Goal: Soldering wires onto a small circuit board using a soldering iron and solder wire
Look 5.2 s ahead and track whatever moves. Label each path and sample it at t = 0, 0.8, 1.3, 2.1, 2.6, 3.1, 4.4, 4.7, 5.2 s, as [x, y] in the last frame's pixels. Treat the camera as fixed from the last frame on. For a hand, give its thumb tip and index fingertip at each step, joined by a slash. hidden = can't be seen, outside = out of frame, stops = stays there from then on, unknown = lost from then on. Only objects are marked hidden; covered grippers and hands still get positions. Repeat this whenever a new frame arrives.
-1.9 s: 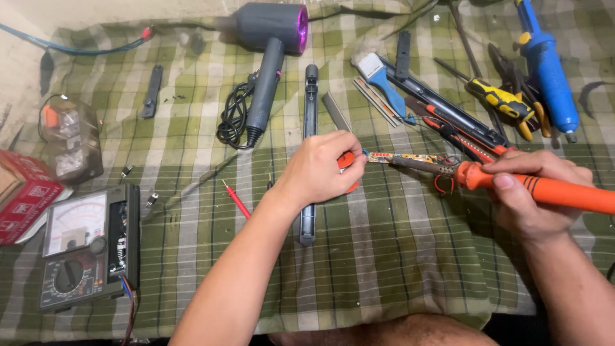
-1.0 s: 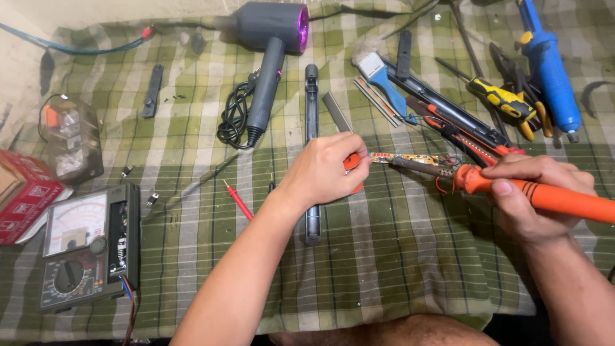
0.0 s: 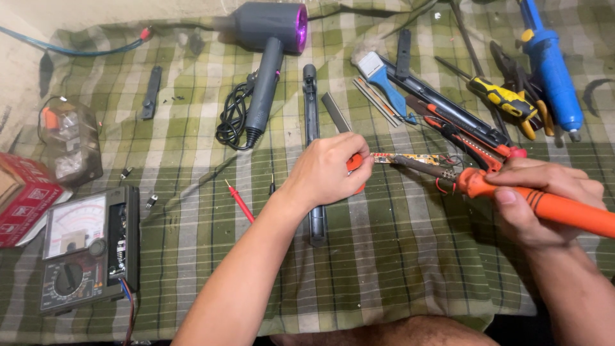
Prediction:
orange soldering iron: [502, 190] [491, 189] [493, 187] [494, 190] [492, 187] [493, 188] [496, 183] [498, 180] [499, 176]
orange solder wire spool: [356, 172] [355, 170] [351, 193] stops
flat gray metal heating plate: [336, 113] [336, 113] [336, 113] [320, 106] stops
left hand: [365, 158]/[358, 161] [363, 161]/[356, 163] [361, 147]/[370, 134] [374, 162]/[368, 154] stops
right hand: [502, 186]/[499, 171] [487, 183]/[484, 173] [490, 182]/[487, 171] [494, 184]/[492, 172] [492, 183]/[489, 171] [496, 184]/[494, 171] [502, 177]/[496, 170] [504, 173]/[500, 167] [506, 167]/[501, 163]

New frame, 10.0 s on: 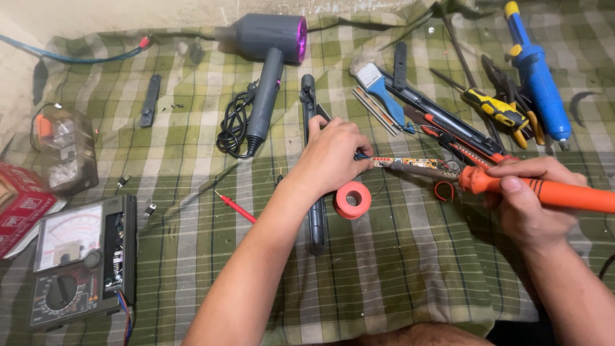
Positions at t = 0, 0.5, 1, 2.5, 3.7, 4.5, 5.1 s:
orange soldering iron: [500, 184] [498, 184] [497, 182] outside [562, 122] [515, 139] [503, 138]
narrow circuit board with wires: [405, 162] [404, 163] [404, 163] [402, 157] [427, 134] [414, 46] [411, 42]
left hand: [374, 164]/[367, 160] [374, 164]/[367, 159] [374, 164]/[366, 159] [370, 158]/[361, 155] [390, 127]/[387, 135] [381, 76]/[381, 75] [377, 76]/[377, 73]
right hand: [509, 177]/[501, 169] [505, 176]/[497, 170] [504, 174]/[495, 168] outside [569, 148]/[571, 109] [538, 158]/[522, 121] [525, 156]/[508, 122]

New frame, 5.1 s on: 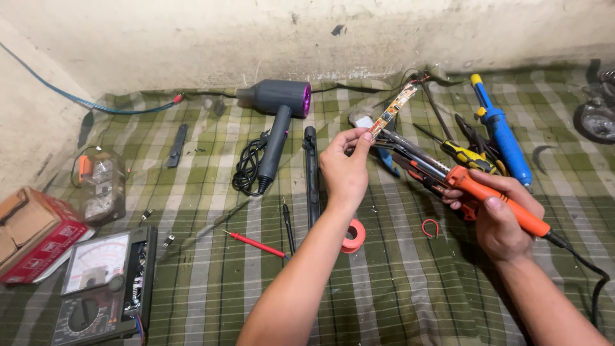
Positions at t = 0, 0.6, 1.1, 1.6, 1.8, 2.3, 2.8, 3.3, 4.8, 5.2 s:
orange soldering iron: [471, 186] [470, 187] [467, 186] [466, 186] [465, 187] [488, 185] [538, 183] [600, 159] outside outside
narrow circuit board with wires: [393, 110] [392, 109] [393, 109] [393, 109] [394, 108] [398, 115] [407, 175] [407, 176] [417, 177] [417, 177]
flat gray metal heating plate: hidden hidden hidden hidden hidden hidden [317, 168] hidden [343, 174] [343, 174]
left hand: [367, 134]/[367, 132] [367, 134]/[367, 131] [368, 135]/[368, 132] [368, 135]/[368, 132] [368, 134]/[368, 132] [370, 137]/[371, 133] [383, 173]/[380, 169] [371, 185]/[361, 189] [478, 241]/[454, 258] [474, 239]/[447, 257]
right hand: [489, 201]/[475, 173] [487, 202]/[473, 174] [484, 201]/[471, 172] [482, 201]/[470, 173] [481, 201]/[470, 175] [509, 204]/[495, 172] [563, 199]/[545, 169] [599, 162]/[600, 155] outside outside

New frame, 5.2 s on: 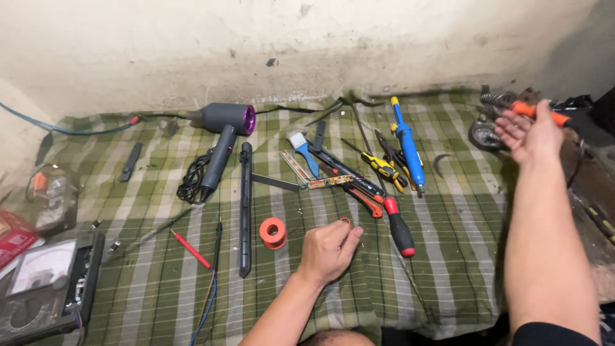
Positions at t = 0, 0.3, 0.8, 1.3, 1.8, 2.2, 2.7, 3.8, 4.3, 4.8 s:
orange soldering iron: [529, 111] [518, 122] stops
dark long-nose pliers: [391, 152] [391, 138] [392, 109] [327, 211] [339, 228] [336, 228] [336, 227] [314, 181] [345, 200] [345, 199]
left hand: [359, 230]/[344, 247] [359, 234]/[344, 250] [289, 195]/[290, 192] [294, 210]/[289, 208] [297, 210]/[288, 207] [297, 211]/[287, 206] [296, 210]/[288, 206] [321, 189]/[326, 177] [339, 214]/[345, 206] [336, 213]/[344, 205]
right hand: [546, 103]/[519, 108] [383, 139]/[388, 134] [400, 103]/[401, 98] [323, 224]/[323, 211] [340, 238]/[356, 243] [337, 238]/[357, 242] [335, 237]/[355, 239] [313, 216]/[312, 199] [368, 174]/[360, 159] [367, 174]/[361, 165]

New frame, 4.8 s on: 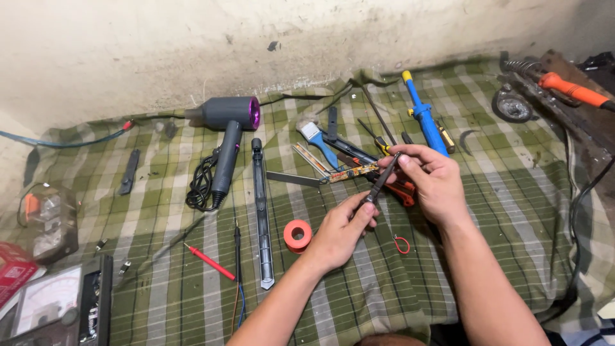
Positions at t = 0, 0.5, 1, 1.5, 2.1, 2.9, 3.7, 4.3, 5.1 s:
orange soldering iron: [562, 85] [562, 85] [562, 85] [587, 91] [453, 138] [449, 141] [457, 135] [543, 108] [453, 136]
dark long-nose pliers: [377, 189] [371, 191] [364, 193] [350, 202] [334, 198] stops
left hand: [370, 206]/[375, 195] [371, 206]/[370, 196] [372, 209]/[354, 187] [355, 207]/[335, 210] [342, 199]/[324, 209] [342, 198]/[321, 213] [342, 198]/[322, 212] [342, 199]/[323, 207] [342, 197]/[324, 203]
right hand: [400, 159]/[391, 150] [463, 133]/[481, 113] [610, 94]/[566, 109] outside/[604, 89] [475, 121]/[460, 130] [469, 122]/[455, 132] [481, 121]/[467, 127] [558, 106]/[547, 107] [474, 119]/[458, 128]

